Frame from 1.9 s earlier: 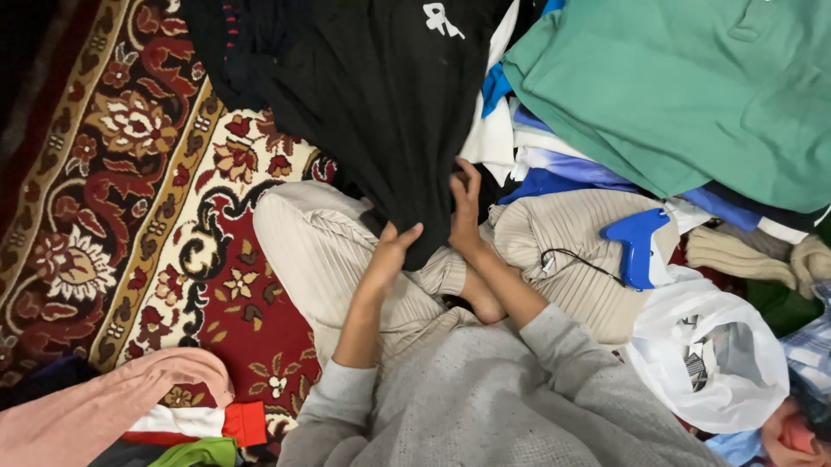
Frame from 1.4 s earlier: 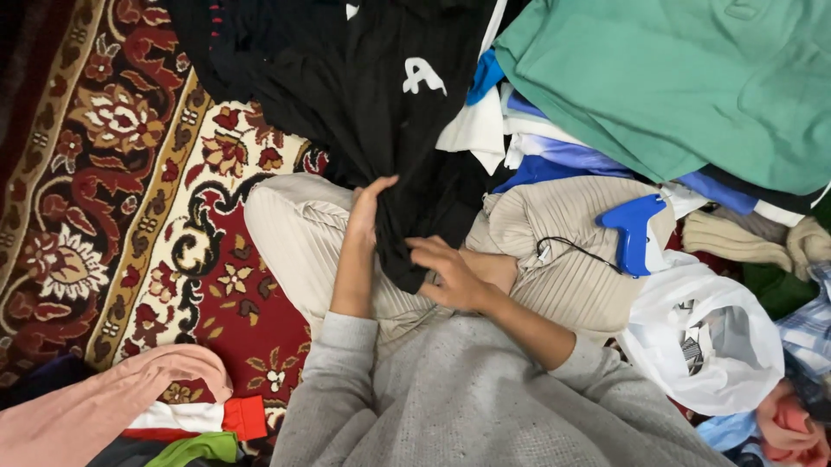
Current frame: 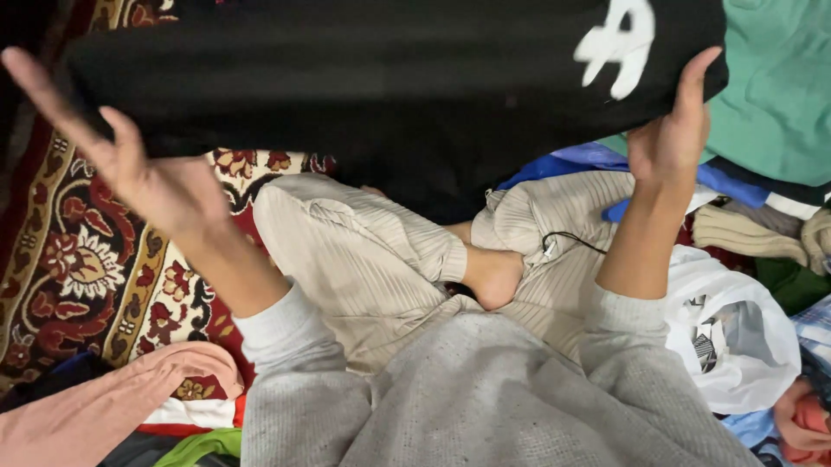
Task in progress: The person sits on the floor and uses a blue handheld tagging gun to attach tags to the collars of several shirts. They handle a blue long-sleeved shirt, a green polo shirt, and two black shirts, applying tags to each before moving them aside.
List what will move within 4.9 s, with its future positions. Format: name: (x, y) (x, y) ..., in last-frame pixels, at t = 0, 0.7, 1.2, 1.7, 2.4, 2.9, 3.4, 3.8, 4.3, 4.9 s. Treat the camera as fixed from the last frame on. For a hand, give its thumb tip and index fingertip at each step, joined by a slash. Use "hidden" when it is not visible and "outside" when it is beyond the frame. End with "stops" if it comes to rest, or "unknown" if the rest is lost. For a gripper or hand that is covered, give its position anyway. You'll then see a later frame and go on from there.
black T-shirt with white logo: (403, 84) (394, 156) (388, 227) (402, 214) (402, 217) (401, 218) (401, 219) (400, 220) stops
left hand: (137, 110)/(37, 78) (187, 206)/(165, 185) (200, 309)/(208, 299) (371, 162)/(368, 152) (379, 137)/(369, 138) (385, 167)/(389, 127) (386, 163)/(395, 127) (389, 163)/(396, 135) (383, 147)/(387, 152) (387, 151)/(397, 147)
right hand: (706, 65)/(667, 35) (539, 155)/(568, 175) (540, 255)/(572, 263) (449, 157)/(457, 149) (465, 143)/(470, 138) (442, 153)/(444, 136) (401, 170)/(397, 164) (401, 155)/(400, 142) (404, 158)/(406, 149) (406, 156)/(405, 156)

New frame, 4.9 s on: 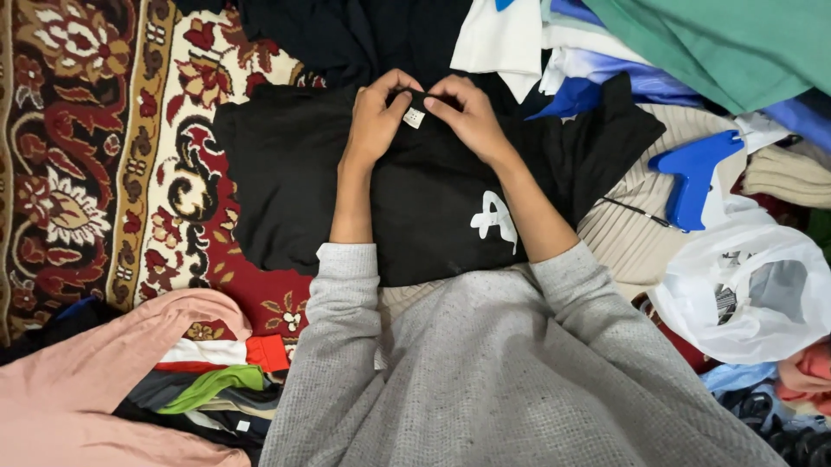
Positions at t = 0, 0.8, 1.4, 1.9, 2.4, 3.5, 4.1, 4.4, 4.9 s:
black T-shirt with white logo: (421, 187) (416, 186) (419, 182) (450, 172) (421, 188) stops
blue tagging gun: (695, 170) (695, 170) (695, 170) (695, 170) (695, 170) (695, 170) (636, 179) (577, 195) (561, 185)
black-and-white striped hang tag: hidden hidden hidden hidden (777, 323) (693, 249) (573, 160) (554, 151) (543, 166)
left hand: (407, 96)/(419, 92) (411, 103)/(403, 95) (413, 93)/(408, 90) (457, 107)/(460, 81) (733, 331)/(762, 343) (695, 251)/(706, 222) (584, 159)/(579, 145) (563, 152)/(559, 136) (548, 165)/(547, 146)
right hand: (430, 102)/(428, 102) (447, 86)/(447, 85) (490, 171)/(490, 151) (672, 223)/(667, 219) (760, 324)/(785, 321) (722, 260)/(760, 234) (641, 212)/(702, 161) (576, 215)/(605, 161) (554, 202)/(577, 152)

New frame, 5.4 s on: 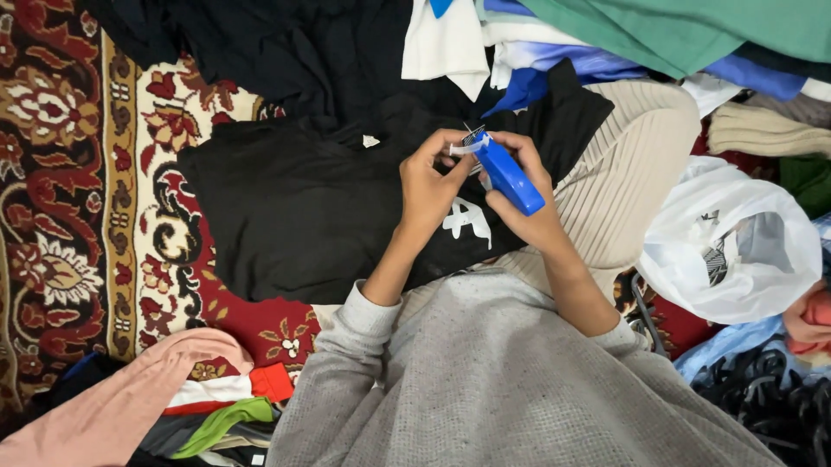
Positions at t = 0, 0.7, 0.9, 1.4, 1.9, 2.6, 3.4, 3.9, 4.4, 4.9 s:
black T-shirt with white logo: (370, 205) (386, 199) (387, 198) (384, 200) (387, 199) (388, 203) stops
blue tagging gun: (506, 173) (461, 138) (447, 138) (449, 143) (451, 140) (449, 146) (443, 147) (443, 148) (442, 149) (436, 151)
black-and-white striped hang tag: (473, 154) (426, 134) (407, 138) (408, 145) (409, 140) (408, 146) (406, 149) (406, 150) (404, 152) (405, 160)
left hand: (476, 156)/(474, 138) (353, 143)/(352, 114) (354, 140)/(357, 127) (375, 131)/(368, 122) (372, 132)/(380, 131) (372, 143)/(379, 135) (384, 147)/(379, 121) (384, 149)/(379, 118) (388, 154)/(386, 122) (392, 158)/(393, 124)
right hand: (483, 189)/(493, 138) (447, 161)/(436, 126) (438, 148)/(421, 148) (440, 151)/(418, 150) (440, 142)/(420, 142) (438, 147)/(419, 145) (433, 148)/(419, 150) (433, 148)/(422, 155) (428, 149)/(418, 154) (412, 151)/(417, 161)

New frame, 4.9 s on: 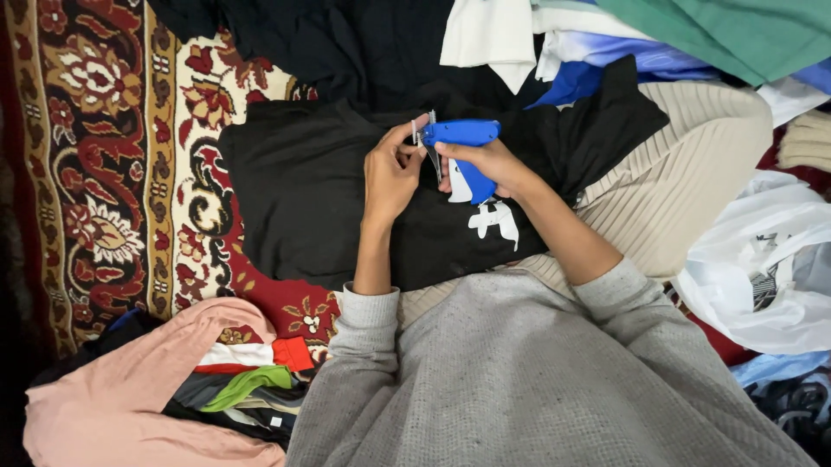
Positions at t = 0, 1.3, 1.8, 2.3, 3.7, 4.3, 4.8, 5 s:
blue tagging gun: (465, 147) (478, 158) (495, 142) (485, 140) (573, 127) (700, 176) stops
black-and-white striped hang tag: (434, 156) (429, 143) (430, 147) (434, 157) (432, 155) (428, 153) (425, 140) (425, 140)
left hand: (421, 153)/(425, 118) (413, 128)/(397, 105) (406, 126)/(391, 104) (414, 133)/(395, 101) (403, 133)/(398, 105) (395, 134)/(383, 104) (270, 150)/(257, 135) (252, 156)/(238, 152)
right hand: (441, 147)/(446, 157) (463, 161)/(461, 172) (480, 153)/(473, 152) (448, 163)/(459, 151) (554, 160)/(596, 121) (673, 208)/(732, 178) (596, 150)/(612, 166) (583, 151)/(597, 158)

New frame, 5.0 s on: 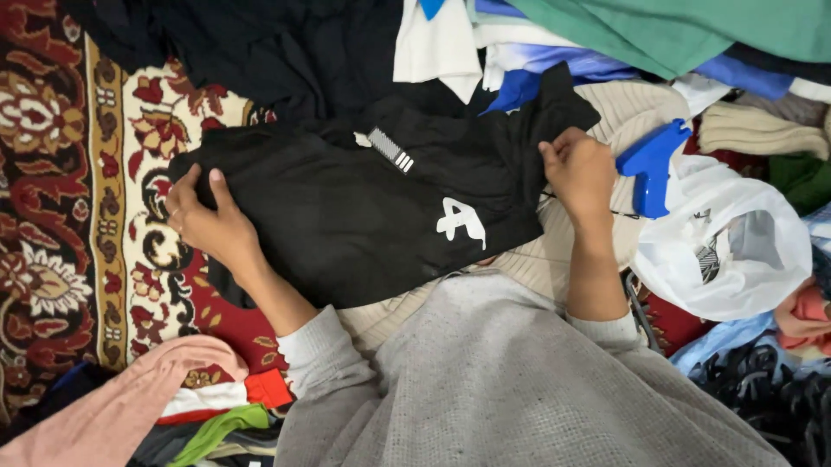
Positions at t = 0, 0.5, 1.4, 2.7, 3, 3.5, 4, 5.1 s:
black T-shirt with white logo: (379, 201) (382, 194) (353, 147) (364, 197) (371, 211) stops
black-and-white striped hang tag: (391, 149) (393, 132) (344, 65) (364, 135) (365, 142) (371, 151) (368, 148) (364, 120)
left hand: (216, 173)/(200, 169) (191, 170)/(196, 175) (71, 150)/(38, 140) (104, 285)/(90, 265) (214, 280)/(188, 278) (221, 266)/(184, 256) (293, 154)/(287, 151) (351, 134)/(344, 152)
right hand: (544, 148)/(557, 154) (604, 95)/(606, 98) (663, 50)/(644, 20) (539, 157)/(556, 146) (528, 188)/(569, 160) (519, 183)/(563, 165) (421, 170)/(428, 161) (373, 151)/(374, 154)

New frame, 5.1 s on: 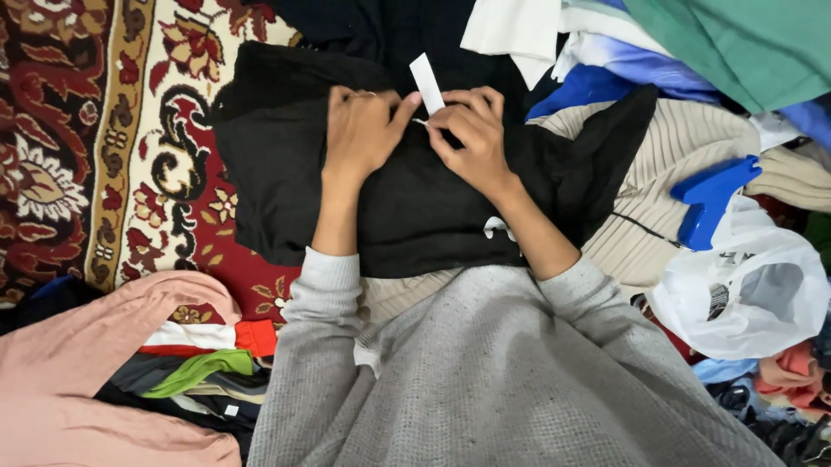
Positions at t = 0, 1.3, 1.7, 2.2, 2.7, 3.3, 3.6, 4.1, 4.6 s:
black T-shirt with white logo: (415, 188) (413, 185) (412, 184) (416, 186) (415, 185) (419, 187) (414, 190) (397, 131) (397, 130)
black-and-white striped hang tag: (427, 84) (457, 95) (463, 94) (469, 93) (457, 97) (421, 109) (425, 112) (379, 12) (384, 16)
left hand: (414, 97)/(399, 114) (418, 105)/(414, 116) (422, 107)/(418, 117) (431, 121)/(431, 121) (422, 111)/(424, 113) (218, 127)/(245, 121) (191, 168)/(189, 149) (215, 132)/(212, 136) (207, 165)/(204, 174)
right hand: (430, 121)/(432, 125) (436, 131)/(438, 142) (437, 128)/(437, 133) (452, 109)/(456, 114) (481, 108)/(492, 82) (585, 166)/(593, 155) (647, 145)/(651, 130) (572, 142)/(608, 113) (531, 150)/(549, 145)

